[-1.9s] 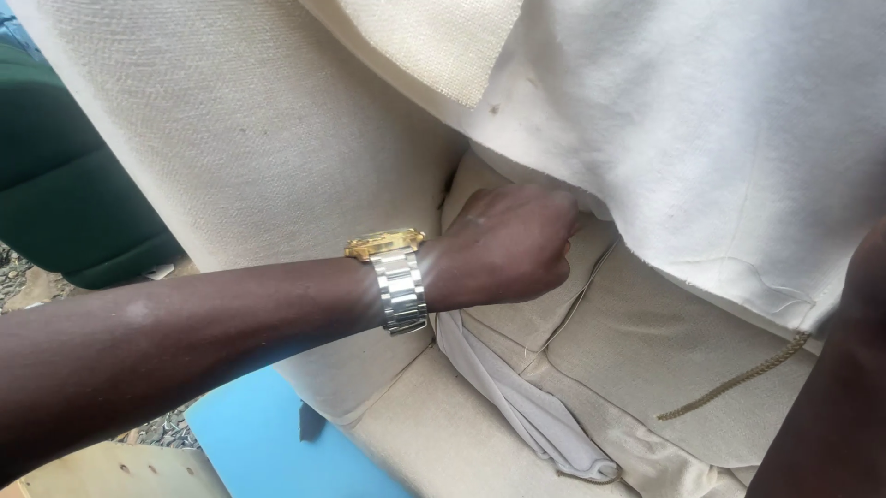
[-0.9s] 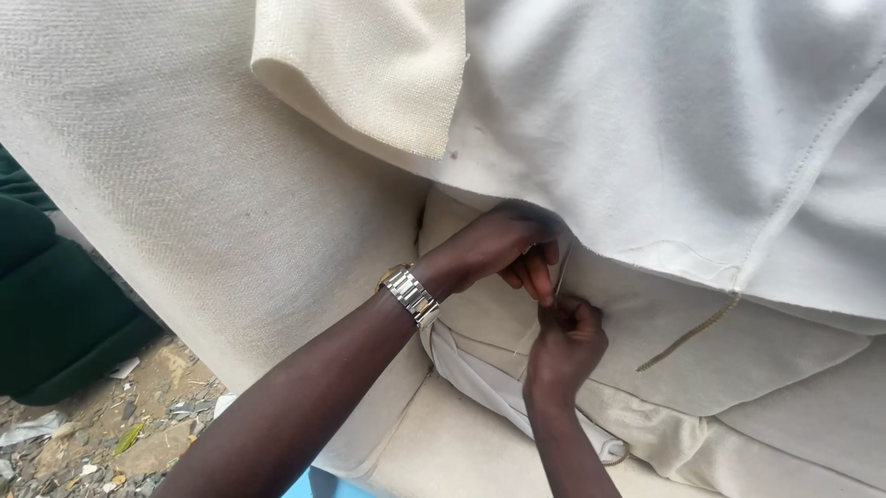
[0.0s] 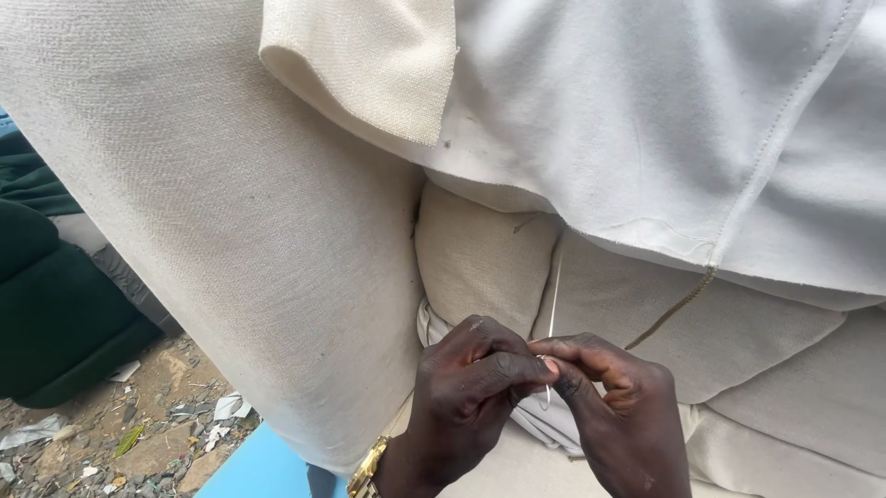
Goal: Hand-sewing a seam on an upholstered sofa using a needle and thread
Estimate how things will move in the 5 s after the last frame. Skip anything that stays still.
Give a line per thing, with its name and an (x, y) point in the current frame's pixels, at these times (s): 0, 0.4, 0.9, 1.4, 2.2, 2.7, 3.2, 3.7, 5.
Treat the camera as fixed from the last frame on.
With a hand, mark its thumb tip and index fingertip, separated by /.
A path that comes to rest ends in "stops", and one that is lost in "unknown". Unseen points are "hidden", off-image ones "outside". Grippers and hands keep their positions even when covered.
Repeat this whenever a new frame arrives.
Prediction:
white fabric cover: (658, 138) (658, 138) (658, 138) (658, 138) (658, 138) (658, 138) (658, 138) (638, 113) (607, 64)
sewing needle: (544, 360) (532, 340) (528, 317) (524, 295) (515, 238) (509, 239) (510, 233) hidden hidden
short white thread: (554, 315) (561, 287) (549, 278) (553, 254) hidden hidden (525, 264) (515, 268) (515, 268)
left hand: (551, 371)/(557, 374) (517, 332)/(517, 330) (538, 343)/(537, 339) (521, 296)/(521, 298) (513, 239)/(514, 221) (505, 238)/(507, 225) (496, 231)/(499, 235) (473, 238)/(460, 238) (532, 220)/(530, 246)
right hand: (548, 364)/(534, 348) (540, 353)/(537, 357) (531, 359)/(525, 336) (525, 311)/(526, 303) (529, 241)/(552, 262) (520, 240)/(551, 271) (525, 235)/(562, 278) (604, 222)/(601, 248) (759, 92)/(726, 103)

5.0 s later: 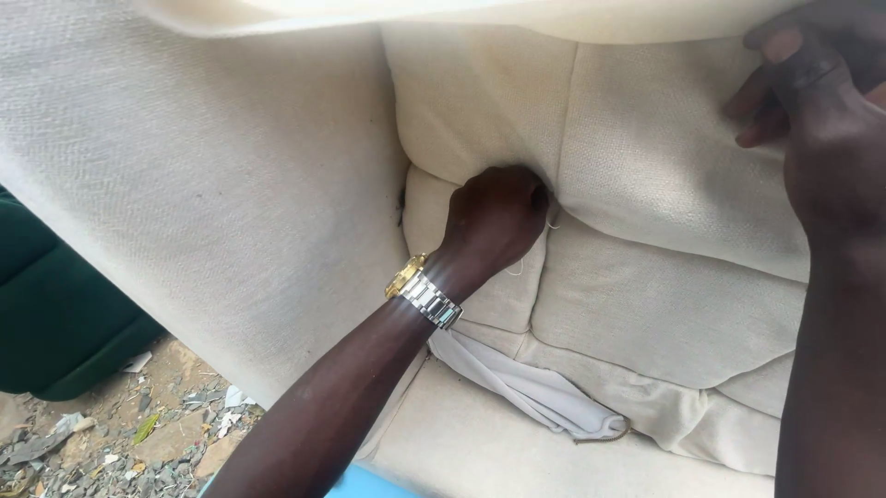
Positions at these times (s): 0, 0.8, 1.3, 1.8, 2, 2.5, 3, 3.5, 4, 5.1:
white fabric cover: (609, 17) (605, 59) (630, 171) hidden hidden hidden hidden hidden hidden hidden
left hand: (530, 196)/(529, 224) (544, 190)/(544, 193) (529, 212)/(527, 226) (463, 360)/(475, 358) (505, 496)/(512, 489) outside outside outside outside outside
right hand: (785, 36)/(745, 53) (743, 91)/(740, 114) (847, 421)/(812, 377) outside outside outside outside outside outside outside

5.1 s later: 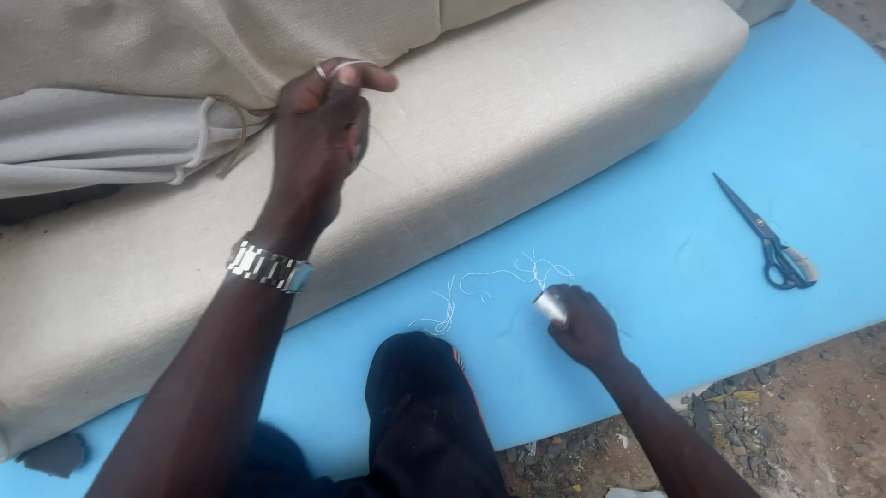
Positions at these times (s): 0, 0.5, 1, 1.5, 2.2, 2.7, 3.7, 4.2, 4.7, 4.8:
white thread spool: (551, 306) (662, 250) (701, 201) (594, 185) (607, 285) (651, 316) (612, 320) (666, 291) (788, 165) (788, 165)
long white thread: (415, 173) (317, 233) (326, 276) (294, 270) (409, 244) (360, 285) (295, 278) (334, 263) (364, 252) (364, 252)
left hand: (354, 66)/(392, 88) (82, 163)/(106, 138) unknown
right hand: (556, 325)/(546, 297) (650, 265)/(645, 240) (699, 200)/(703, 173) (583, 213)/(597, 143) (628, 270)/(622, 266) (674, 308)/(677, 290) (519, 373)/(507, 299) (666, 282)/(661, 275) (731, 284)/(773, 269) (738, 274)/(785, 260)

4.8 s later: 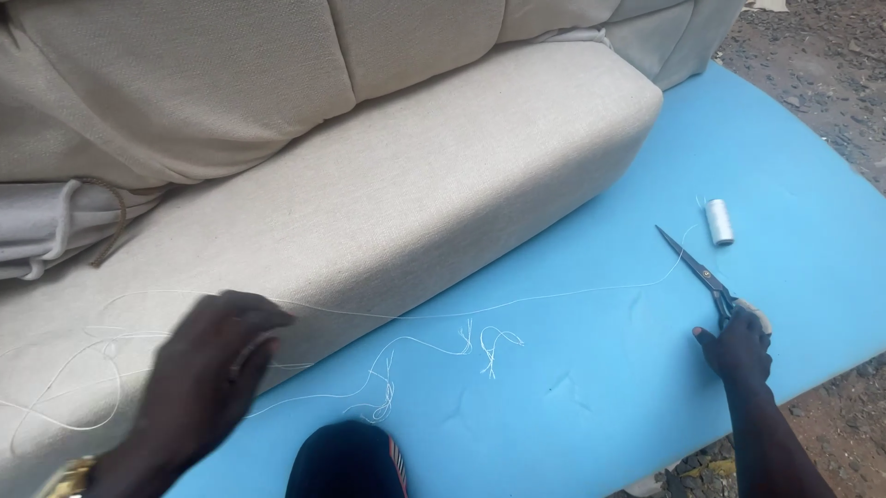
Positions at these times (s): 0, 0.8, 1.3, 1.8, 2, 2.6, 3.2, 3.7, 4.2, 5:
black tailor's scissors: (717, 288) (689, 280) (667, 335) (587, 425) (577, 442) (493, 403) (465, 455) (429, 469) (420, 488) (520, 472)
long white thread: (305, 315) (429, 322) (263, 353) (217, 363) (218, 364) (104, 478) outside outside outside hidden
left hand: (275, 343)/(291, 325) (413, 331)/(388, 344) (195, 367)/(187, 386) (175, 328)/(171, 345) (158, 325)/(156, 341) outside outside unknown
right hand: (696, 328)/(740, 311) (676, 318)/(718, 319) (632, 345)/(660, 347) (586, 421)/(583, 394) (615, 427)/(563, 392) (530, 360)/(500, 363) (495, 426)/(478, 397) (491, 423)/(445, 387) (497, 441)/(449, 384) (503, 424)/(520, 403)

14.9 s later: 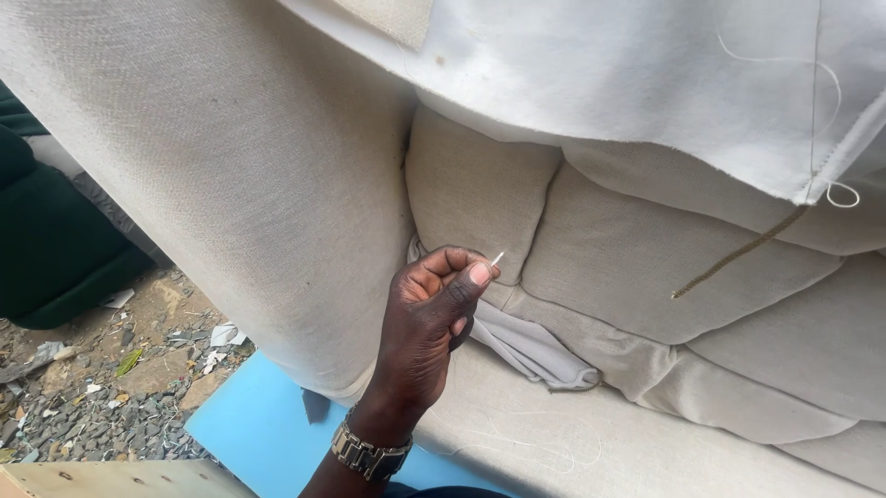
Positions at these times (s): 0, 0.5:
long white thread: (497, 259) (477, 277)
left hand: (487, 265)/(494, 268) (469, 281)/(473, 282)

